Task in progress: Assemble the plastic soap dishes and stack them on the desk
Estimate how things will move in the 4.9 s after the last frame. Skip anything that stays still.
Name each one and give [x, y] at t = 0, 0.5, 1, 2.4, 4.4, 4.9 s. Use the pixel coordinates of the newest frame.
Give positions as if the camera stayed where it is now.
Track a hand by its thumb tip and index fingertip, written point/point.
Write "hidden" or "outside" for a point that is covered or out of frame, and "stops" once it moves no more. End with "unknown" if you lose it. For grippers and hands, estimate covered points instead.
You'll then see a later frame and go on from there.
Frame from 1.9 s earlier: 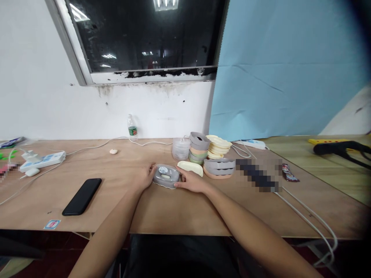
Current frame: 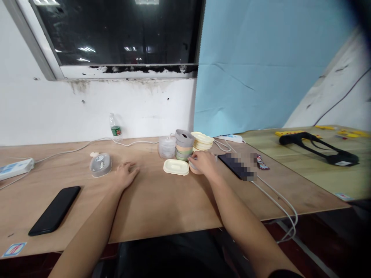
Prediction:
cream soap dish base: [176, 167] [173, 165] [158, 177] [156, 185] stops
gray slotted soap dish tray: [203, 160] [203, 160] [207, 159] [158, 165] [158, 179] [159, 178]
left hand: [138, 168]/[135, 165] [144, 172]/[141, 167] [158, 186]/[156, 171] [149, 171]/[144, 159] [146, 168]/[144, 161] [150, 171]/[146, 165]
right hand: [189, 158]/[193, 159] [164, 177]/[163, 171] [179, 161]/[180, 156] [171, 161]/[172, 170] [169, 163]/[168, 158] [167, 165]/[166, 163]

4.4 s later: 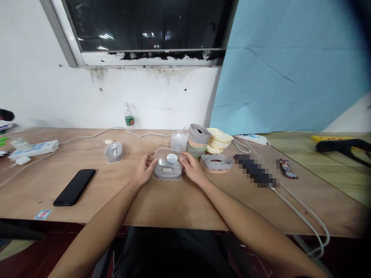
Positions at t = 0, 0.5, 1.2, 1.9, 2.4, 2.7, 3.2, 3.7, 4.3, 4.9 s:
gray slotted soap dish tray: [168, 172] [169, 171] [171, 171] [170, 170] [155, 170] [157, 171] [139, 156] [131, 153] [135, 154] [135, 154]
clear lid with round sticker: [168, 160] [169, 164] [171, 167] [170, 165] [155, 165] [156, 165] [138, 151] [130, 149] [134, 150] [134, 150]
left hand: [157, 159]/[155, 153] [160, 163]/[157, 156] [163, 168]/[159, 163] [161, 163]/[161, 165] [143, 151]/[138, 148] [162, 168]/[158, 157] [142, 154]/[140, 153] [136, 152]/[128, 147] [138, 152]/[132, 149] [137, 152]/[132, 148]
right hand: [181, 158]/[180, 153] [178, 159]/[177, 157] [177, 162]/[179, 162] [177, 160]/[179, 165] [169, 176]/[170, 173] [170, 175]/[169, 172] [171, 176]/[170, 171] [171, 177]/[170, 172] [184, 159]/[181, 159] [222, 147]/[223, 141]

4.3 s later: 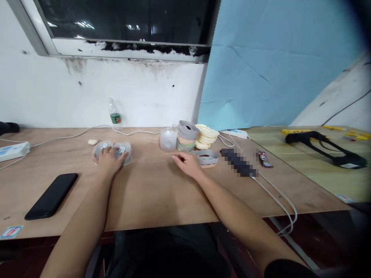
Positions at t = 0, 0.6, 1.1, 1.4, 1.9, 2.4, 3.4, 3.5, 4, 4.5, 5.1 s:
cream soap dish base: [207, 130] [207, 130] [209, 132] [208, 132] [210, 129] [165, 159] [167, 167] [167, 169] [165, 172] [164, 175] [163, 176]
gray slotted soap dish tray: [206, 157] [206, 157] [206, 157] [206, 157] [206, 157] [206, 157] [191, 142] [172, 152] [163, 158] [164, 165] [163, 166]
left hand: [127, 152]/[120, 149] [125, 151]/[120, 148] [126, 152]/[120, 148] [126, 152]/[121, 149] [126, 152]/[120, 149] [158, 169]/[155, 151] [172, 172]/[166, 151] [171, 171]/[160, 144] [162, 168]/[154, 150] [165, 176]/[155, 157] [161, 178]/[157, 155]
right hand: [174, 157]/[172, 156] [210, 142]/[211, 137] [209, 140]/[214, 136] [211, 141]/[212, 141] [216, 137]/[218, 137] [178, 152]/[174, 150] [195, 146]/[195, 141] [188, 154]/[190, 145] unknown

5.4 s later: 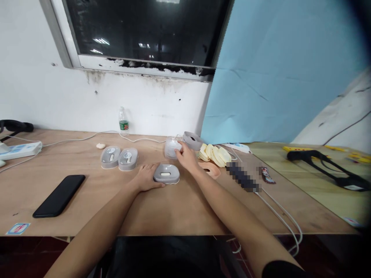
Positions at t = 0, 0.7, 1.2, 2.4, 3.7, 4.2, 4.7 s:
gray slotted soap dish tray: [166, 174] [164, 175] [167, 174] [165, 172] [107, 151] stops
clear lid with round sticker: [173, 144] [170, 151] [167, 168] [165, 167] [106, 147] [105, 146] [108, 147]
left hand: [165, 186]/[161, 163] [160, 169]/[153, 151] [161, 169]/[158, 164] [163, 180]/[158, 160] [116, 152]/[95, 146] [113, 149]/[94, 147] [154, 165]/[154, 162]
right hand: [177, 150]/[177, 143] [179, 158]/[180, 158] [175, 165]/[180, 175] [173, 166]/[178, 177] [171, 171]/[175, 175] [179, 163]/[180, 167] [225, 152]/[224, 153]

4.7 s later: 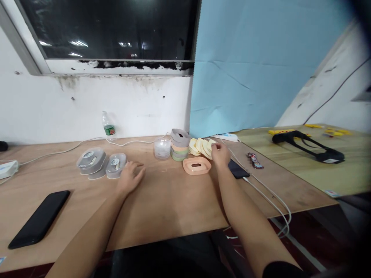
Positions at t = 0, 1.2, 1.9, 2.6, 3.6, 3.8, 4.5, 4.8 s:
cream soap dish base: [213, 147] [206, 128] [156, 177] [149, 188] stops
peach slotted soap dish tray: [197, 165] [197, 165] [190, 167] [167, 158] [155, 176] [155, 179] [160, 179] [160, 179]
right hand: [213, 145]/[212, 145] [209, 143]/[209, 142] [180, 156]/[183, 154] [177, 157]/[181, 163] [165, 170]/[166, 172] [164, 172]/[165, 174] [166, 147]/[162, 142] [164, 149]/[163, 144]

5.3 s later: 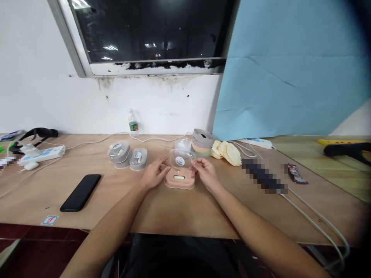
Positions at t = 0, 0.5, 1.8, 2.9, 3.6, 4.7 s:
peach slotted soap dish tray: [180, 178] [180, 178] [178, 177] [176, 171] [178, 171] [177, 168]
clear lid with round sticker: [180, 160] [180, 169] [178, 172] [176, 167] [179, 165] [178, 163]
left hand: [169, 168]/[169, 158] [170, 170]/[170, 163] [173, 184]/[172, 164] [169, 178]/[168, 160] stops
right hand: [192, 161]/[194, 164] [192, 162]/[189, 163] [189, 169]/[194, 177] [184, 179]/[183, 160] [184, 178]/[183, 160] [186, 176]/[185, 157]

